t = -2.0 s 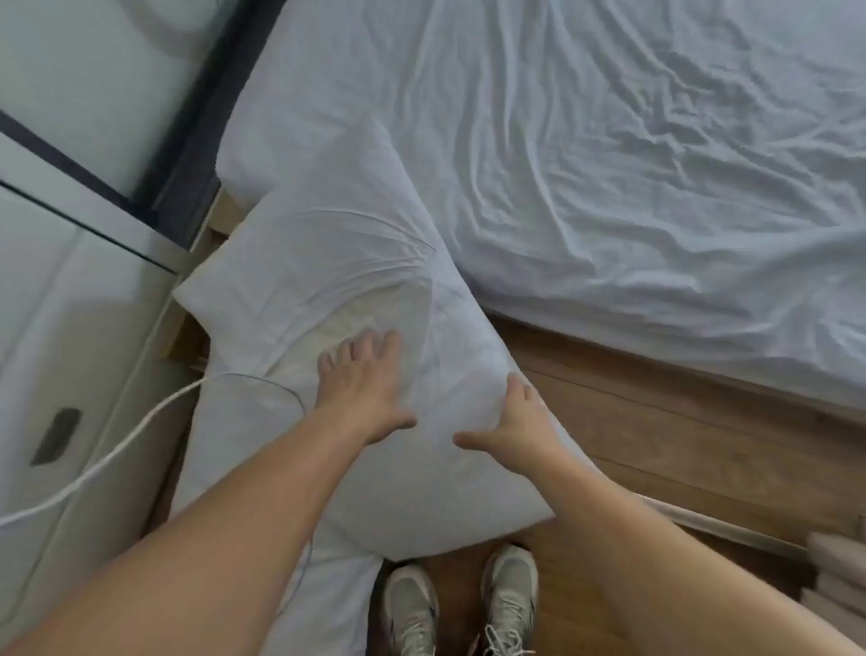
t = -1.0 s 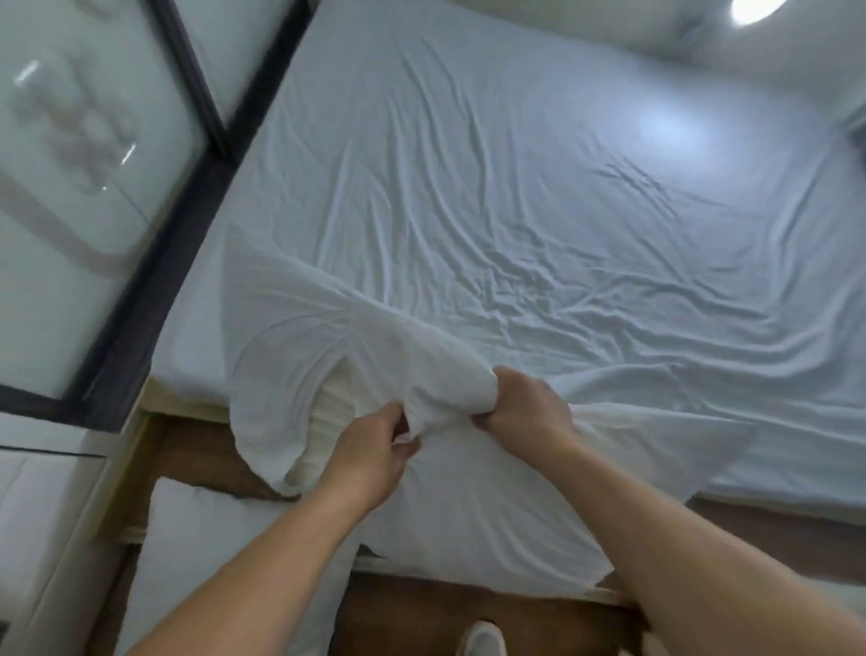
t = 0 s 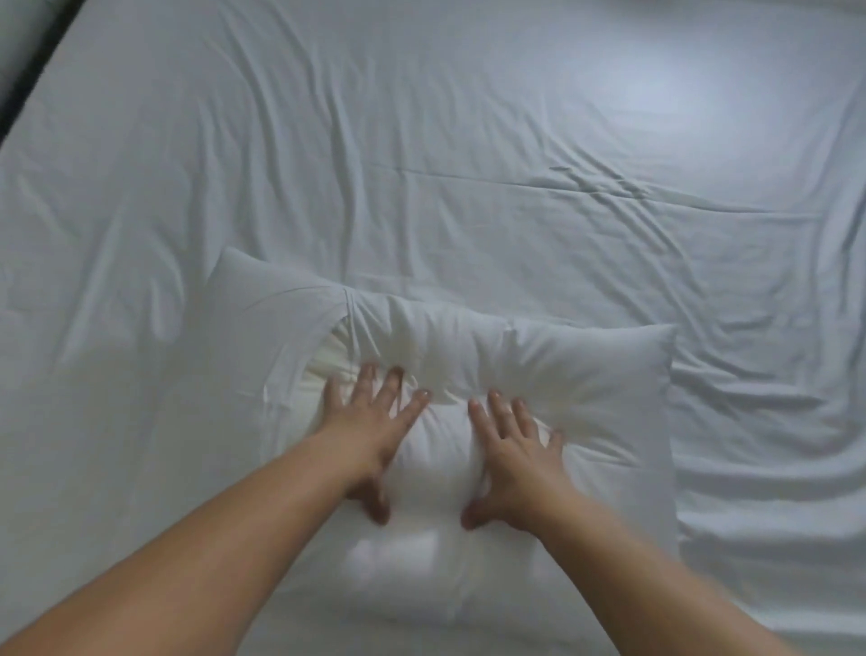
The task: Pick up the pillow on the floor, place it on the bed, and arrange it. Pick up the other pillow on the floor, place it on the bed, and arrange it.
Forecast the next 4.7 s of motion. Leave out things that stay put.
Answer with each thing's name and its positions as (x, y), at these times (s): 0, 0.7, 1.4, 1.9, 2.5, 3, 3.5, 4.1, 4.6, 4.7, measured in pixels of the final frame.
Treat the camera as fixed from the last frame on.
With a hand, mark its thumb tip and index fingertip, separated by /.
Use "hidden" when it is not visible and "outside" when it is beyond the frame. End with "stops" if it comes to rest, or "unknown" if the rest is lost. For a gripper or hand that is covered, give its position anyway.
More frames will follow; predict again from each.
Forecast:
white pillow: (440, 453) (456, 317) (461, 251) stops
left hand: (383, 510)/(425, 383) (437, 224)/(457, 205) (331, 301)/(326, 249) outside outside unknown
right hand: (465, 517)/(475, 396) (553, 272)/(545, 258) (405, 311)/(411, 249) (26, 584)/outside outside outside outside outside outside unknown

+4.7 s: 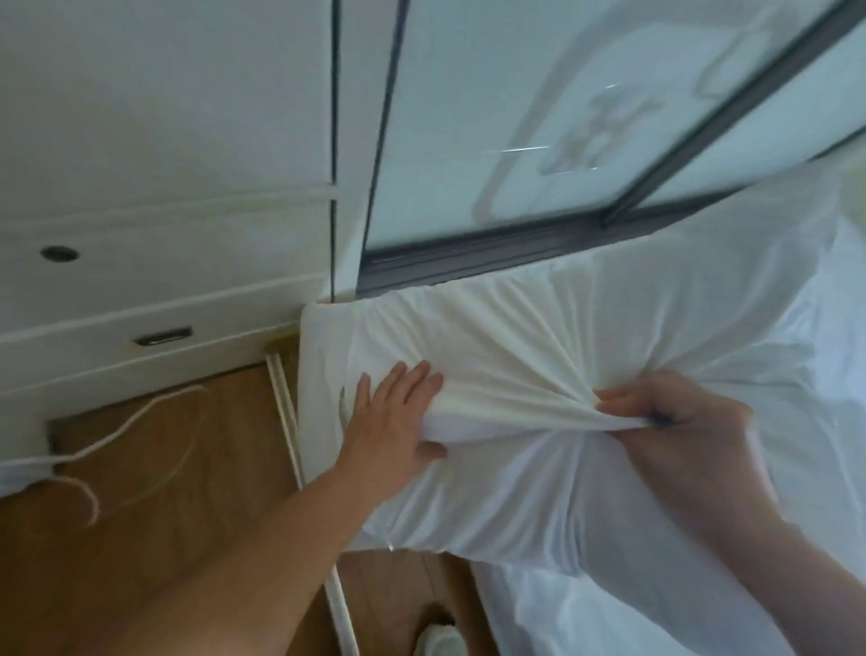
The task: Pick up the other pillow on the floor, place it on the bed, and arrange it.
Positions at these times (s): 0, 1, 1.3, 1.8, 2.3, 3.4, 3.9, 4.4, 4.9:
white pillow: (562, 413) (526, 396) (553, 387) (696, 332) (616, 335) (634, 338) (645, 337) (750, 286) (719, 352)
left hand: (447, 442)/(438, 371) (617, 392)/(591, 343) (627, 356)/(608, 359) (787, 302)/(750, 307) (720, 334)/(685, 285) (690, 280)/(655, 241) (724, 279)/(701, 258) outside (825, 311)/(786, 265)
right hand: (594, 429)/(600, 411) (662, 410)/(655, 353) (707, 382)/(700, 381) outside/(850, 304) (746, 350)/(733, 280) (753, 294)/(744, 244) (766, 265)/(757, 262) outside outside

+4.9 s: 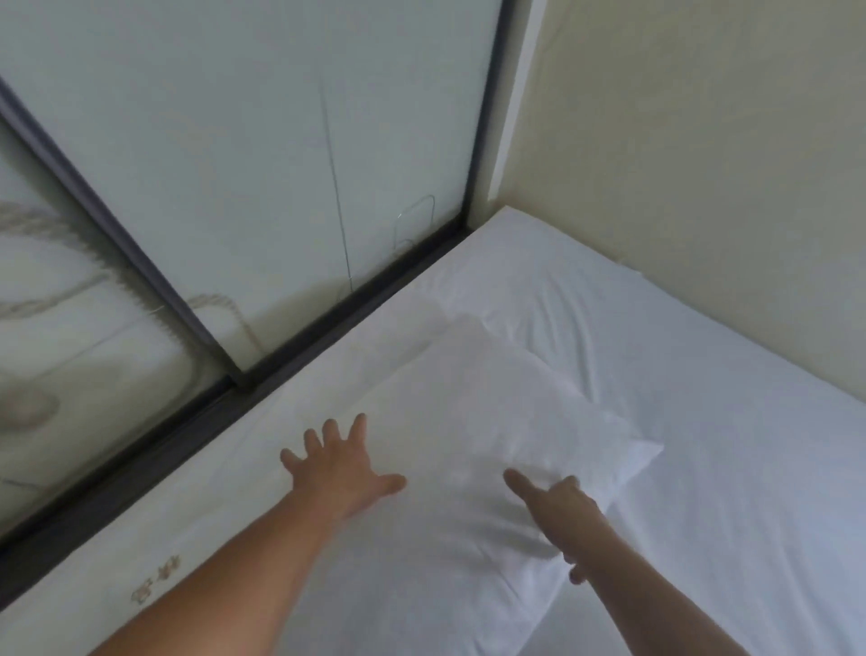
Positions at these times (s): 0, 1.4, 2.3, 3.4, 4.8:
white pillow: (406, 514) (471, 464) (499, 409) (507, 386) (523, 325)
left hand: (406, 476)/(357, 413) (494, 455)/(487, 411) (492, 338)/(460, 303) (524, 385)/(508, 362) (518, 310)/(483, 262)
right hand: (511, 472)/(563, 493) (578, 475)/(597, 469) (584, 407)/(631, 409) (538, 379)/(589, 371) (539, 314)/(595, 333)

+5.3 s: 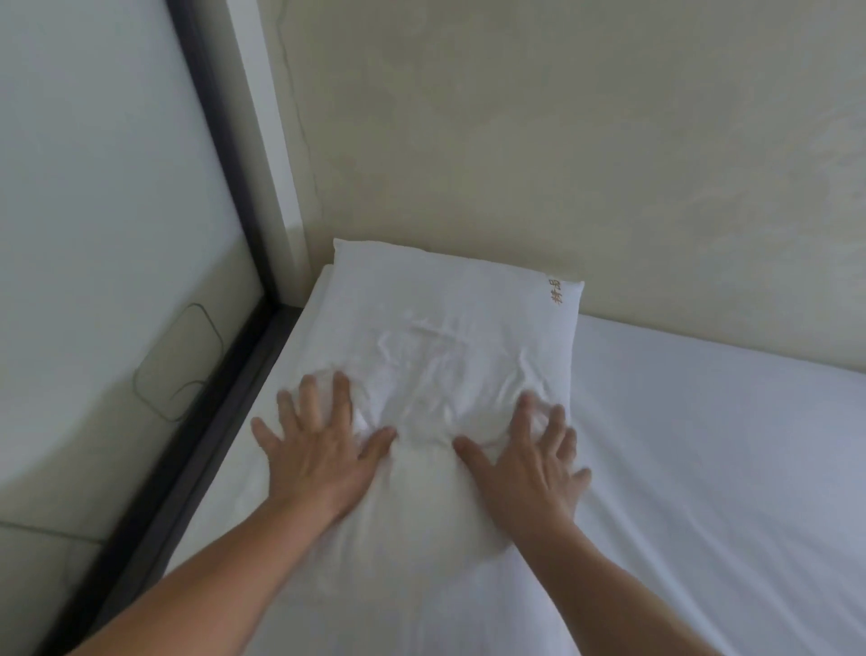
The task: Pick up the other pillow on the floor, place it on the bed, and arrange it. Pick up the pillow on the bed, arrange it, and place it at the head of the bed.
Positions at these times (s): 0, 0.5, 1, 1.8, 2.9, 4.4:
white pillow: (426, 460) (417, 465) (413, 491) stops
left hand: (391, 422)/(338, 368) (444, 460)/(398, 401) (348, 395)/(309, 355) outside/(328, 556) outside unknown
right hand: (459, 434)/(530, 391) (424, 424)/(464, 360) (557, 413)/(597, 392) (514, 655)/(569, 590) outside unknown

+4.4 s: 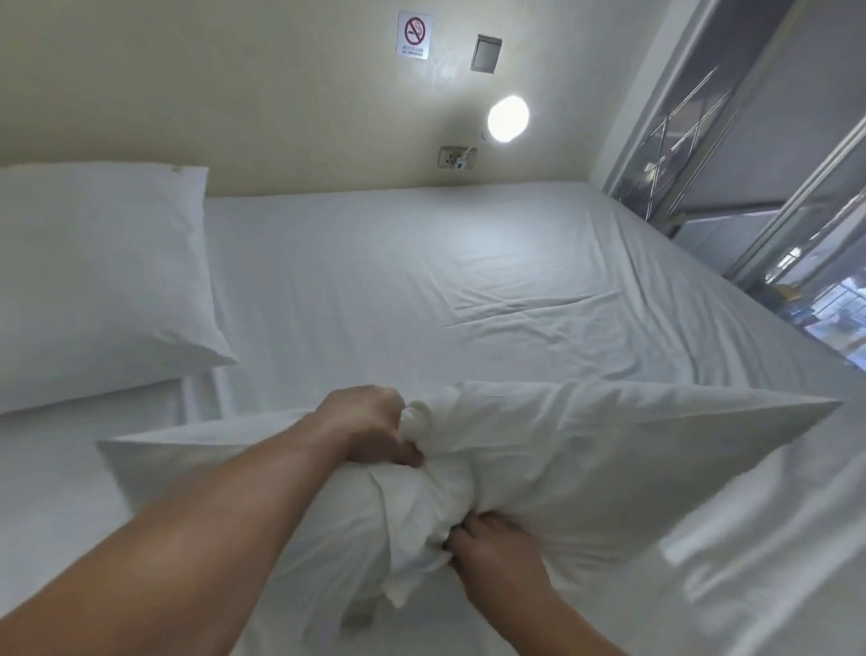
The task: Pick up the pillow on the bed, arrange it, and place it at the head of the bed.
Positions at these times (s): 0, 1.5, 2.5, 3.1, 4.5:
white pillow: (453, 487) (322, 466) outside outside outside
left hand: (425, 463)/(395, 434) (289, 455)/(293, 448) outside outside outside
right hand: (455, 590)/(460, 563) (332, 454)/(338, 432) outside/(98, 589) (53, 589)/(94, 586) (89, 589)/(185, 518)

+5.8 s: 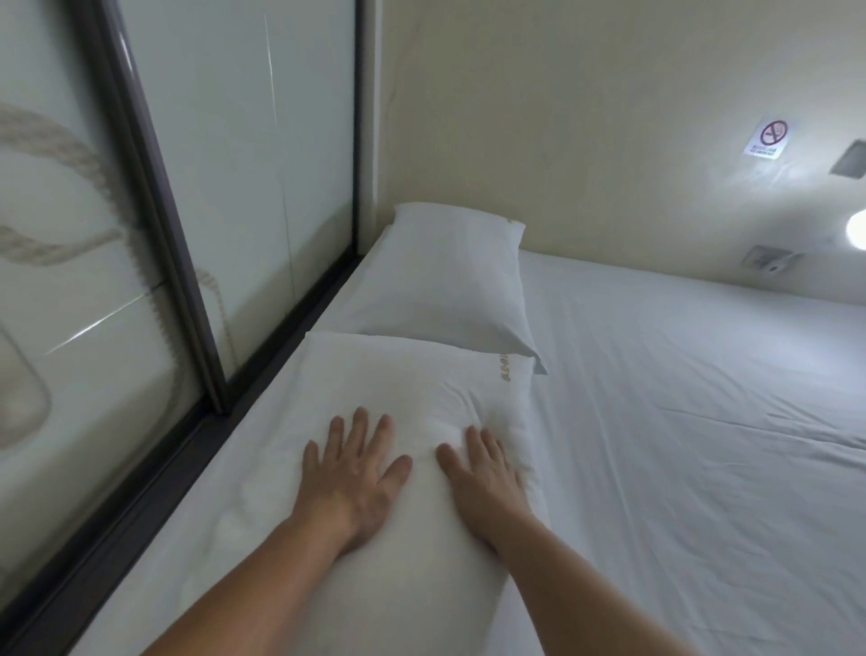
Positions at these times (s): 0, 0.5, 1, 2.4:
white pillow: (399, 507) (395, 585) (381, 598) (381, 598)
left hand: (405, 454)/(386, 408) (408, 617)/(378, 495) (354, 625)/(304, 539) outside
right hand: (441, 450)/(468, 422) (481, 536)/(518, 494) (446, 629)/(480, 552) outside

